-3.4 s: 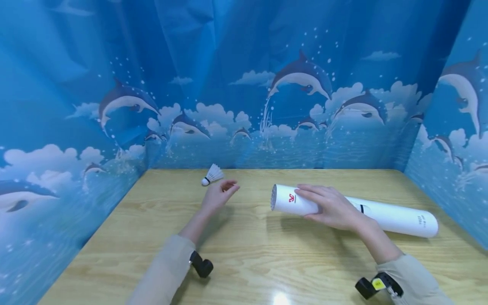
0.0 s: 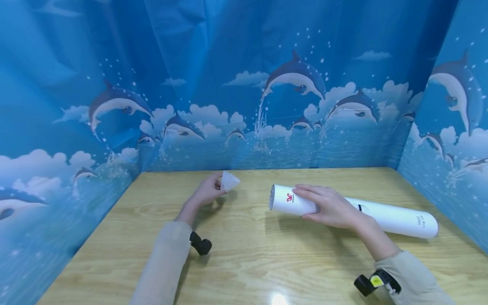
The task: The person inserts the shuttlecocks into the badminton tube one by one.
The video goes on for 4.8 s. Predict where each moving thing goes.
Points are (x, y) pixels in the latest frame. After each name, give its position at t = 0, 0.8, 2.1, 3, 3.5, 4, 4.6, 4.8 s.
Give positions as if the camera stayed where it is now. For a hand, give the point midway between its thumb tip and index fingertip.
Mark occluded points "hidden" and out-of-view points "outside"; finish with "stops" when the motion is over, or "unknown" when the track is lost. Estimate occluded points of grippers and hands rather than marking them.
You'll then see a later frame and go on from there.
white shuttlecock: (229, 182) (249, 186) (259, 193) (264, 189) (265, 191) (267, 193) stops
left hand: (225, 183) (245, 191) (256, 196) (255, 194) (257, 199) (262, 204) (266, 203) (268, 203)

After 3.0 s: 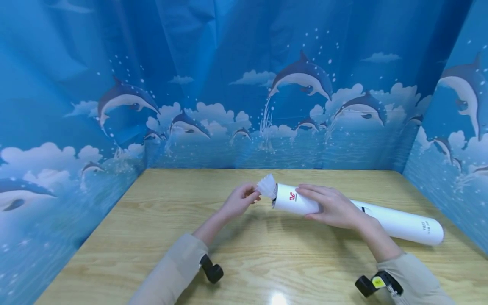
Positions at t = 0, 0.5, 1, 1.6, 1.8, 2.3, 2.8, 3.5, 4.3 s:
white badminton tube: (357, 214) (357, 214) (358, 214) (357, 213) (357, 213) (356, 213) (356, 213) (357, 213) (368, 215)
left hand: (260, 193) (261, 198) (266, 203) (270, 202) (272, 202) (273, 203) (274, 204) (273, 205) (246, 198)

